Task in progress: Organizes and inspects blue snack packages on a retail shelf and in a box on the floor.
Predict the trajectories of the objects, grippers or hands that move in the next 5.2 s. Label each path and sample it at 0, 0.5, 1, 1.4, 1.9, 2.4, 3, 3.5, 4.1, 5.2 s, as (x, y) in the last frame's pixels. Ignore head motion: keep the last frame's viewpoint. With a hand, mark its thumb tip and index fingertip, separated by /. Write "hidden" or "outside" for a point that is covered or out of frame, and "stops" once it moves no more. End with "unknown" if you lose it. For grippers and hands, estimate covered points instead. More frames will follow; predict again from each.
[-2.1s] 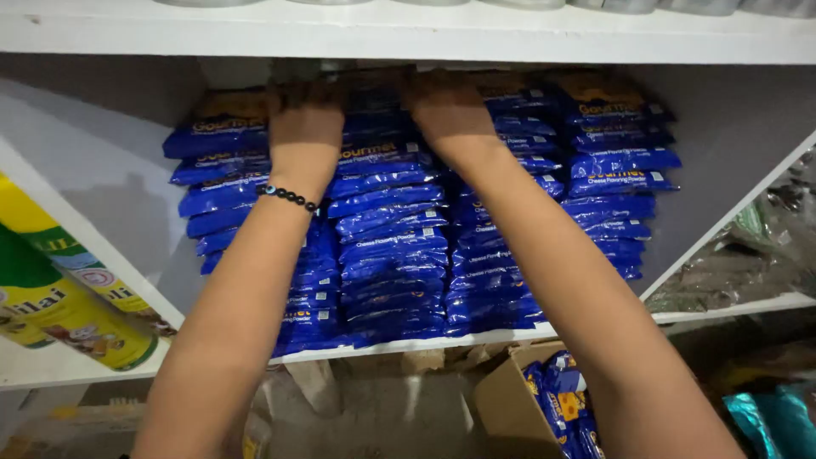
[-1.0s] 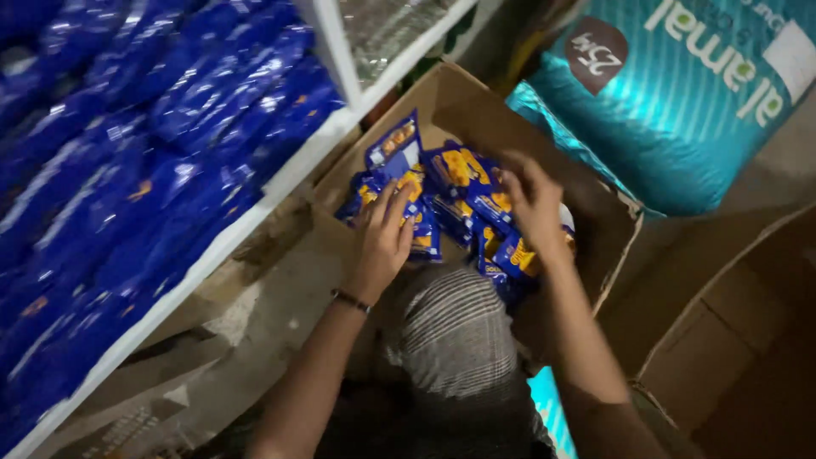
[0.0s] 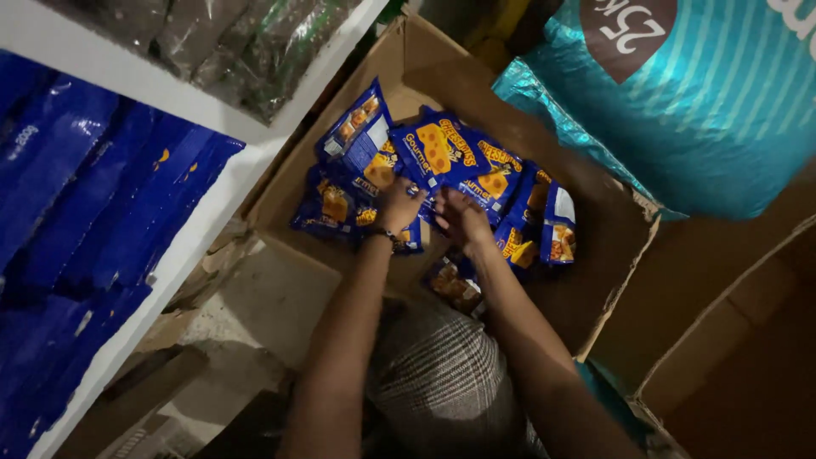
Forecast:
blue Cheesemiss cheese powder packet: (435, 150) (437, 153) (444, 183) (445, 201) (394, 243) (320, 309) (277, 368) (243, 408) outside hidden
left hand: (424, 190)/(414, 186) (428, 187)/(430, 197) (432, 226)/(423, 221) (403, 201)/(395, 190) (366, 271)/(363, 238) (321, 318)/(310, 283) (276, 373)/(270, 347) (224, 419)/(223, 378) outside/(74, 432) unknown
right hand: (448, 194)/(439, 189) (445, 185)/(443, 190) (443, 199)/(439, 197) (461, 213)/(450, 203) (425, 244)/(416, 204) (337, 259)/(337, 229) (306, 324)/(298, 270) (301, 385)/(279, 337) (211, 441)/(158, 355) unknown

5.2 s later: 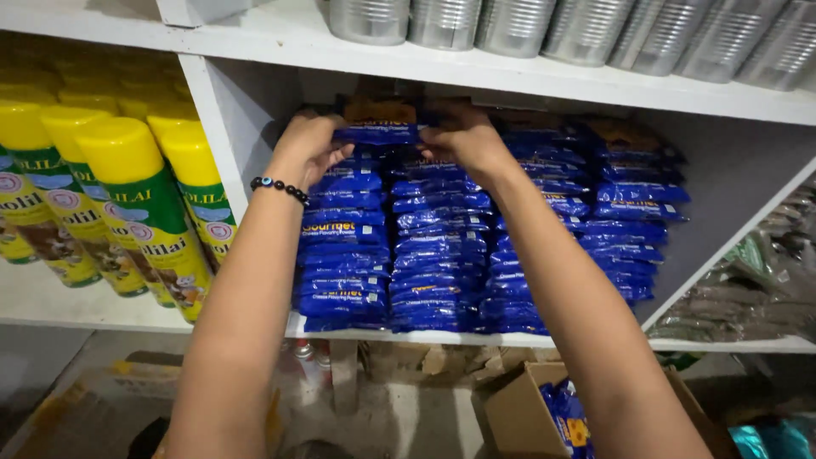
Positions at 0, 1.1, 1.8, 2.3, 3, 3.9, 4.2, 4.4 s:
blue Cheesemiss cheese powder packet: (379, 121) (355, 111) (352, 119) hidden hidden hidden hidden hidden
left hand: (347, 123)/(346, 120) (314, 119)/(316, 119) (354, 173)/(356, 153) (601, 435)/(607, 415) outside outside/(621, 442) outside/(620, 443) outside/(624, 443)
right hand: (427, 134)/(424, 106) (394, 129)/(389, 111) (439, 199)/(431, 172) (675, 412)/(675, 404) outside outside stops

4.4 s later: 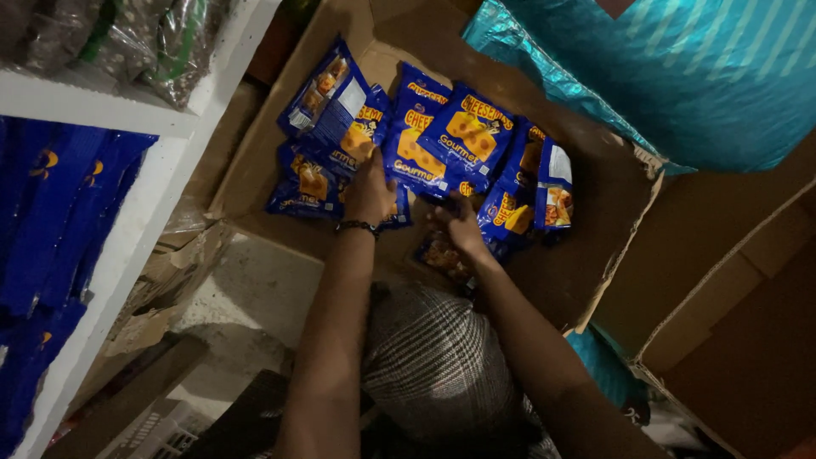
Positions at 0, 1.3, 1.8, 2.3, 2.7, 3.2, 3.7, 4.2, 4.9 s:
blue Cheesemiss cheese powder packet: (417, 149) (382, 214) (242, 300) (216, 355) (229, 356) (241, 393) (224, 402) (257, 387) (210, 369)
left hand: (395, 180)/(375, 147) (368, 259)/(360, 244) (239, 322)/(232, 293) (215, 360)/(211, 336) (199, 371)/(208, 349) (233, 371)/(251, 346) (257, 383)/(255, 360) (255, 388)/(258, 364) (207, 387)/(228, 349)
right hand: (438, 211)/(447, 194) (410, 210)/(397, 190) (246, 306)/(225, 256) (206, 331)/(192, 285) (195, 292)/(209, 288) (209, 383)/(179, 372) (215, 401)/(198, 396) (184, 316)/(182, 303) (209, 358)/(189, 323)

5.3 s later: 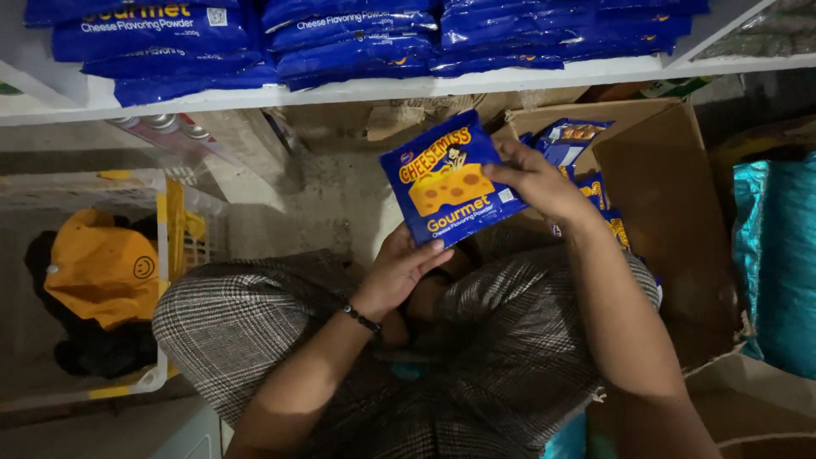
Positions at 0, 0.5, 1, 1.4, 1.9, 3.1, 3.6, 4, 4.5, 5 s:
blue Cheesemiss cheese powder packet: (450, 181) (424, 201) (447, 214) (429, 211) (417, 229) (467, 219) (413, 186) (410, 185) (412, 190) (426, 200)
left hand: (437, 245)/(436, 215) (395, 216)/(410, 201) (399, 214)/(400, 198) (366, 197)/(376, 196) (404, 223)/(409, 211) (419, 218)/(432, 222) (390, 206)/(389, 188) (399, 208)/(390, 191) (401, 212)/(393, 192) (413, 223)/(403, 199)
right hand: (485, 171)/(479, 158) (466, 197)/(457, 165) (495, 200)/(489, 177) (474, 203)/(470, 181) (430, 223)/(424, 210) (490, 178)/(486, 176) (467, 210)/(468, 203) (461, 202)/(459, 201) (465, 189)/(460, 186) (469, 174)/(467, 174)

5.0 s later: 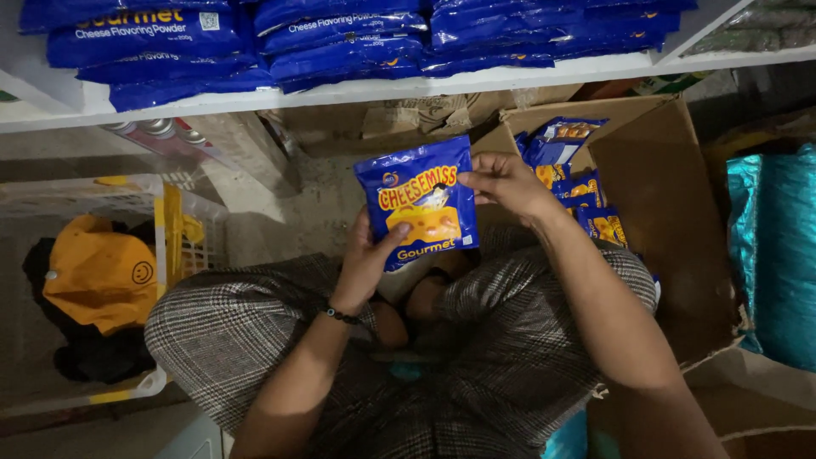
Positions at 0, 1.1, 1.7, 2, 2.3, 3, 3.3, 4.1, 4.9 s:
blue Cheesemiss cheese powder packet: (420, 203) (432, 235) (426, 225) (430, 223) (432, 222) (435, 223) (436, 213) (428, 232) (440, 222)
left hand: (407, 226)/(397, 202) (422, 245)/(413, 226) (408, 238)/(402, 220) (404, 227)/(404, 216) (404, 229)/(401, 211) (411, 227)/(405, 218) (409, 227)/(403, 206) (419, 233)/(408, 229) (408, 225)/(406, 202)
right hand: (462, 177)/(460, 177) (455, 204)/(449, 199) (457, 214)/(448, 203) (460, 209)/(453, 195) (461, 210)/(452, 195) (460, 210)/(450, 197) (466, 206)/(456, 194) (438, 233)/(433, 216) (461, 171)/(452, 182)

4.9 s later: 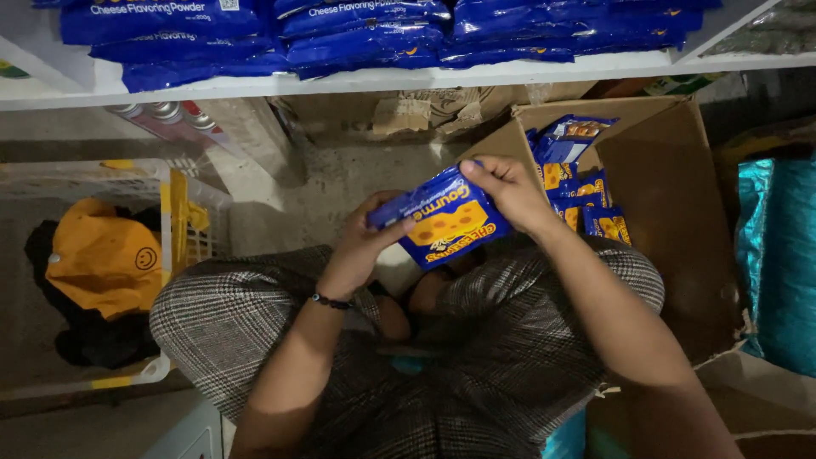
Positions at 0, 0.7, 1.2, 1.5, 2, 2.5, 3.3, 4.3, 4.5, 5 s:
blue Cheesemiss cheese powder packet: (442, 219) (428, 238) (445, 235) (441, 208) (417, 213) (429, 238) (427, 202) (423, 210) (419, 211) (416, 221)
left hand: (410, 222)/(408, 199) (411, 225)/(404, 216) (430, 247)/(426, 226) (367, 204)/(392, 199) (402, 228)/(399, 215) (412, 248)/(414, 220) (410, 219)/(407, 192) (402, 223)/(407, 210) (398, 220)/(396, 202) (399, 229)/(400, 213)
right hand: (464, 169)/(455, 180) (436, 236)/(429, 225) (446, 219)/(446, 218) (471, 172)/(465, 177) (459, 178)/(465, 131) (441, 227)/(436, 217) (454, 174)/(450, 163) (442, 193)/(448, 168) (441, 193)/(437, 172) (441, 224)/(434, 201)

